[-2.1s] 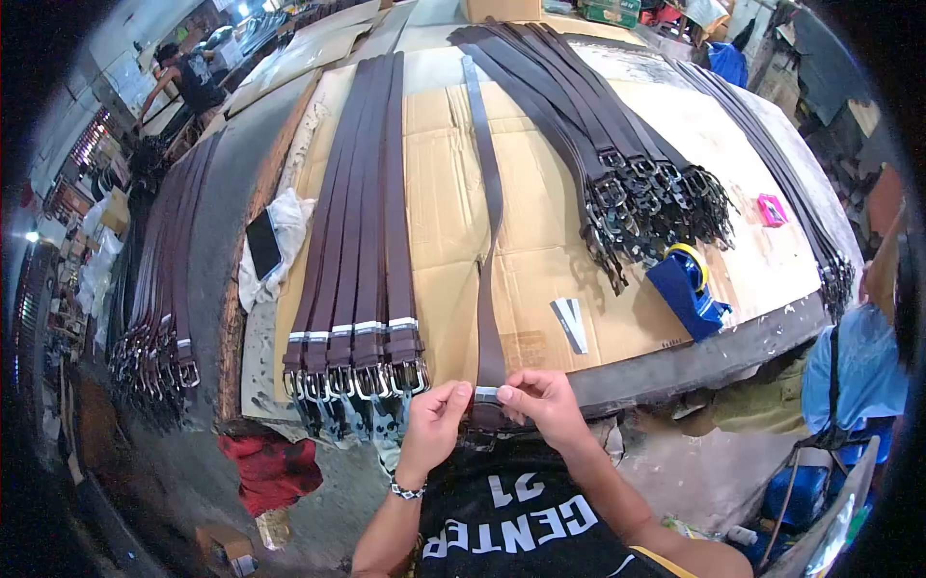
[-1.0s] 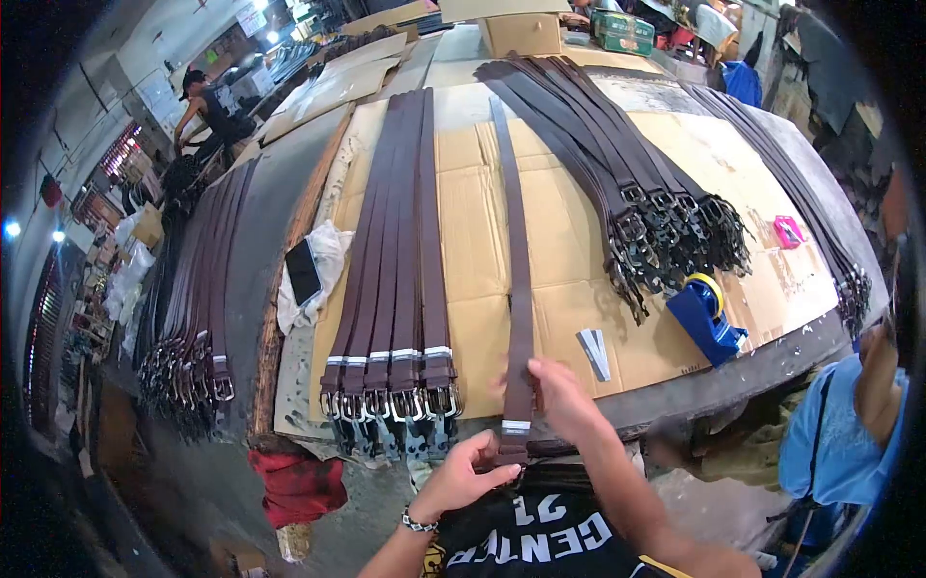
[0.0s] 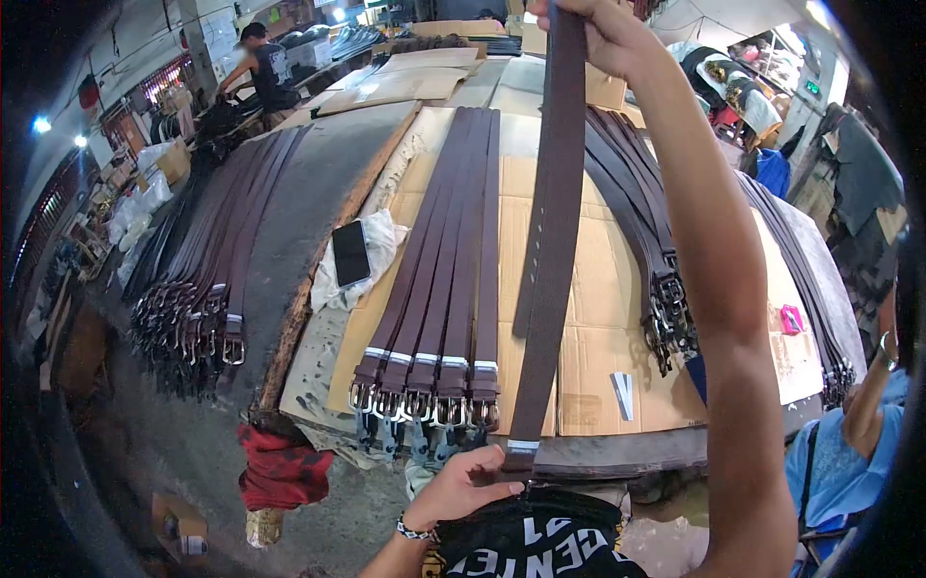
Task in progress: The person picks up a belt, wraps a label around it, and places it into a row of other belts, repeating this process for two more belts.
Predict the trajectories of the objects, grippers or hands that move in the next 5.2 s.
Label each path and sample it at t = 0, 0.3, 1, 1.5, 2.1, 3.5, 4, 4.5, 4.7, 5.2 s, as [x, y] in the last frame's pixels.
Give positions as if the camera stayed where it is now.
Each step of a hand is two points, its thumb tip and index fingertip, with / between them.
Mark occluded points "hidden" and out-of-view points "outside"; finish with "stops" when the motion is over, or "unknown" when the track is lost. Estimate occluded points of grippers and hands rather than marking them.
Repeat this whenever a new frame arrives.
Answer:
brown leather belt: [557, 217] [518, 235] [482, 319] [487, 329] [483, 325] [502, 260] [494, 278] stops
left hand: [523, 485]/[491, 480] [497, 507]/[474, 501] [475, 556]/[485, 533] [469, 573]/[473, 550] [450, 566]/[462, 546] [497, 367]/[502, 356] [460, 368]/[457, 358] [467, 385]/[468, 363] [467, 386]/[469, 365] [476, 387]/[470, 363]
right hand: outside/[540, 1] [517, 37]/[498, 44] [477, 258]/[484, 263] [480, 293]/[492, 298] [488, 233]/[490, 241] [506, 401]/[504, 405] [494, 410]/[492, 416] [494, 421]/[501, 426] [493, 425]/[501, 431] [489, 438]/[490, 443]

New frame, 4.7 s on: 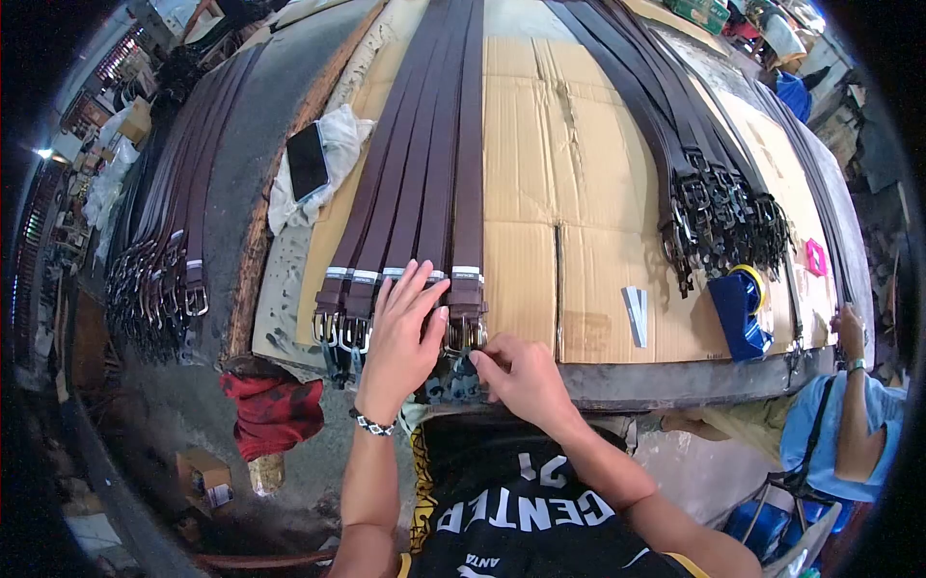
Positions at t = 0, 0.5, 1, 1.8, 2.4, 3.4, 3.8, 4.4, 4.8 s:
left hand: [441, 311]/[444, 283] [452, 311]/[445, 279] [433, 319]/[421, 302] [479, 381]/[450, 390] [480, 380]/[456, 395] [477, 388]/[451, 402] [479, 391]/[452, 404] [442, 374]/[415, 391] [439, 376]/[415, 395]
right hand: [477, 357]/[488, 362] [472, 373]/[475, 377] [481, 375]/[480, 372] [500, 380]/[488, 368] [493, 333]/[497, 313] [482, 330]/[490, 306] [480, 338]/[487, 311] [497, 333]/[495, 326] [500, 335]/[496, 330]

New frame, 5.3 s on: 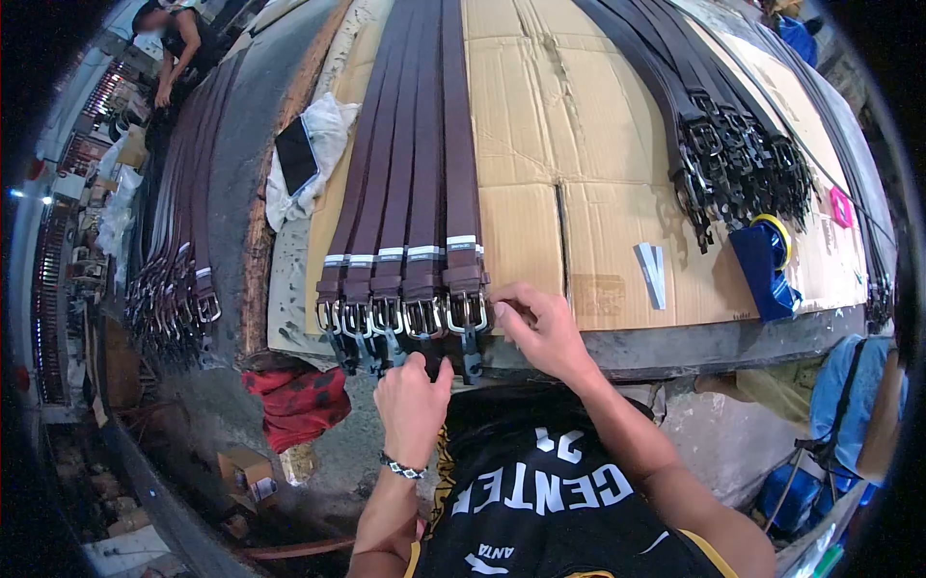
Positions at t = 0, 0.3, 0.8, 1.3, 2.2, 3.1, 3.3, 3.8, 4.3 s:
left hand: [446, 362]/[422, 374] [430, 371]/[410, 383] [415, 366]/[394, 376] [417, 369]/[396, 383] [418, 373]/[397, 374] [470, 368]/[451, 368] [471, 365]/[460, 370] [532, 367]/[521, 365] [545, 360]/[534, 360]
right hand: [502, 309]/[498, 302] [504, 308]/[497, 302] [506, 310]/[498, 303] [506, 310]/[497, 305] [505, 311]/[496, 304] [594, 246]/[591, 237] [706, 194]/[715, 194] [709, 196]/[712, 190] [713, 177]/[718, 178]

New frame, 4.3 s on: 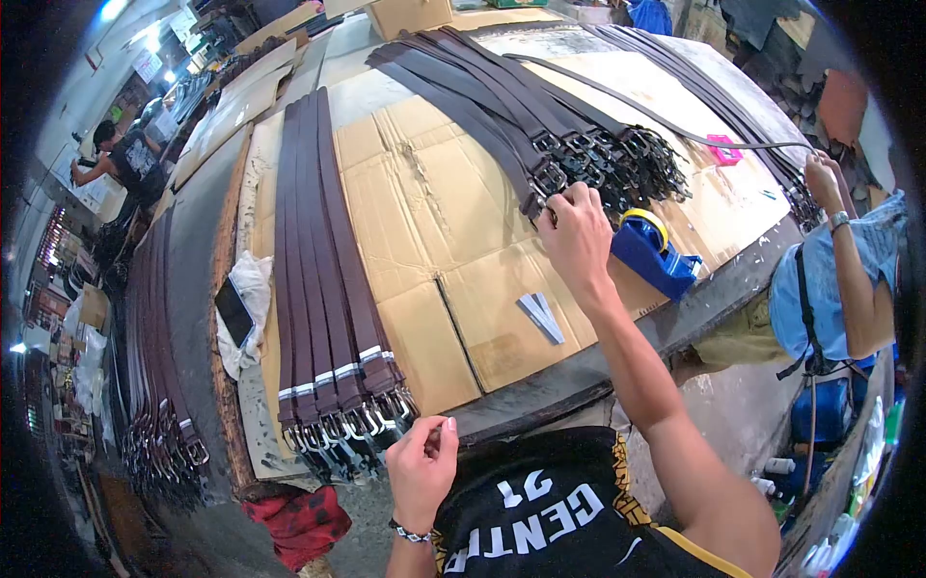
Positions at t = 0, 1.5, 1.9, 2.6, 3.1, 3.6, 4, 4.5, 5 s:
brown leather belt: [482, 137] [447, 154] [420, 231] [432, 244] [433, 255] [437, 264] [434, 266] [434, 276] [430, 278]
white and grey label strip: hidden hidden hidden hidden [533, 317] [530, 316] [522, 320] [460, 393] [453, 398]
left hand: [451, 422]/[445, 425] [480, 401]/[479, 398] [480, 372]/[487, 367] [476, 371]/[482, 362] [456, 369]/[467, 368] [463, 385]/[474, 385] [458, 386]/[469, 388] [461, 404]/[472, 393] [450, 402]/[468, 399]
right hand: [550, 212]/[556, 210] [506, 265]/[502, 271] [495, 399]/[490, 396] [491, 427]/[484, 422] [562, 335]/[570, 327] [549, 339]/[563, 332] [544, 342]/[546, 338] [487, 392]/[481, 385] [485, 393]/[479, 381]

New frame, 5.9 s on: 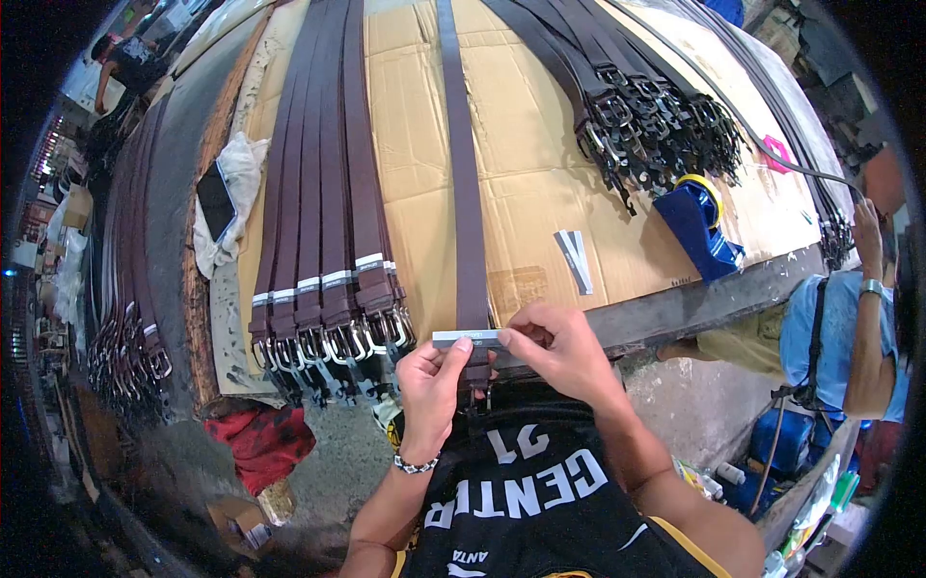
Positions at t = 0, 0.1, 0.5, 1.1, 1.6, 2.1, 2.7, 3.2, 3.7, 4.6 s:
brown leather belt: [466, 185] [467, 185] [466, 189] [466, 189] [464, 190] [475, 194] [464, 204] [461, 211] stops
white and grey label strip: [467, 338] [467, 340] [464, 345] [468, 344] [470, 349] [482, 350] [479, 363] [481, 369] stops
left hand: [466, 341]/[477, 342] [466, 343]/[478, 344] [461, 348]/[472, 345] [461, 356]/[452, 349] [458, 352]/[464, 349] [470, 353]/[493, 357] [470, 357]/[477, 377] [470, 360]/[468, 383] [466, 359]/[460, 384] [465, 375]/[474, 380]
right hand: [506, 337]/[515, 336] [495, 340]/[504, 342] [486, 346]/[491, 351] [487, 345]/[493, 352] [487, 348]/[491, 356] [492, 346]/[487, 342] [484, 362]/[499, 363] [488, 368]/[496, 374] [488, 371]/[497, 372] [487, 376]/[501, 377]

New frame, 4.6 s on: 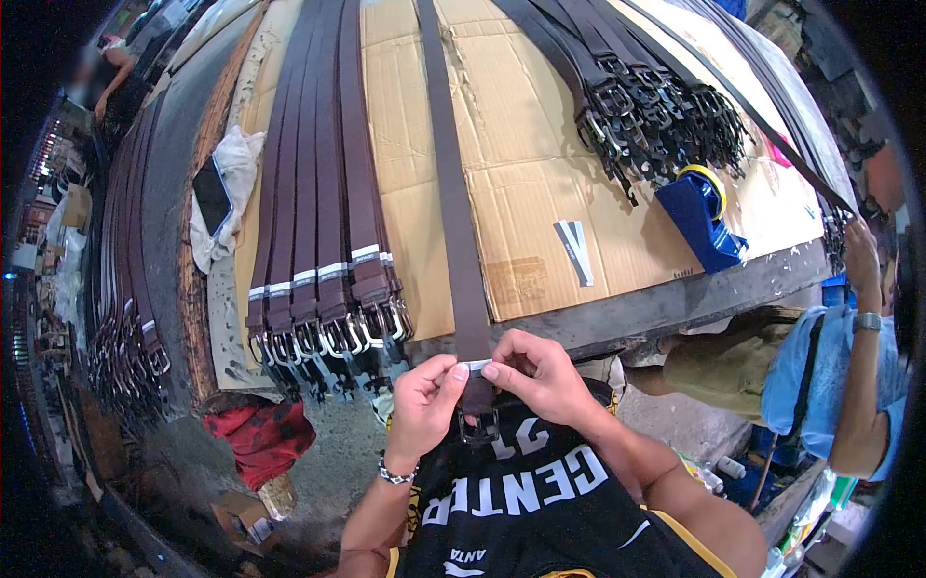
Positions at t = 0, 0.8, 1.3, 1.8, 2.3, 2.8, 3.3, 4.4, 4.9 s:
brown leather belt: [453, 202] [459, 205] [459, 205] [454, 204] [458, 199] [462, 197] [462, 194] [491, 134] [488, 132]
white and grey label strip: [475, 367] [479, 368] [474, 363] [469, 363] [465, 353] [468, 353] [468, 345] stops
left hand: [463, 369]/[472, 374] [470, 370]/[482, 372] [463, 363]/[477, 367] [459, 367]/[472, 374] [458, 360]/[472, 359] [469, 366]/[475, 364] [462, 357]/[469, 357] [469, 351]/[474, 361] [466, 351]/[472, 358]
right hand: [485, 370]/[499, 370] [488, 368]/[500, 373] [479, 361]/[495, 367] [477, 365]/[489, 369] [473, 353]/[492, 359] [478, 353]/[493, 358] [600, 298]/[585, 299] [720, 287]/[714, 285] [720, 286]/[713, 284]

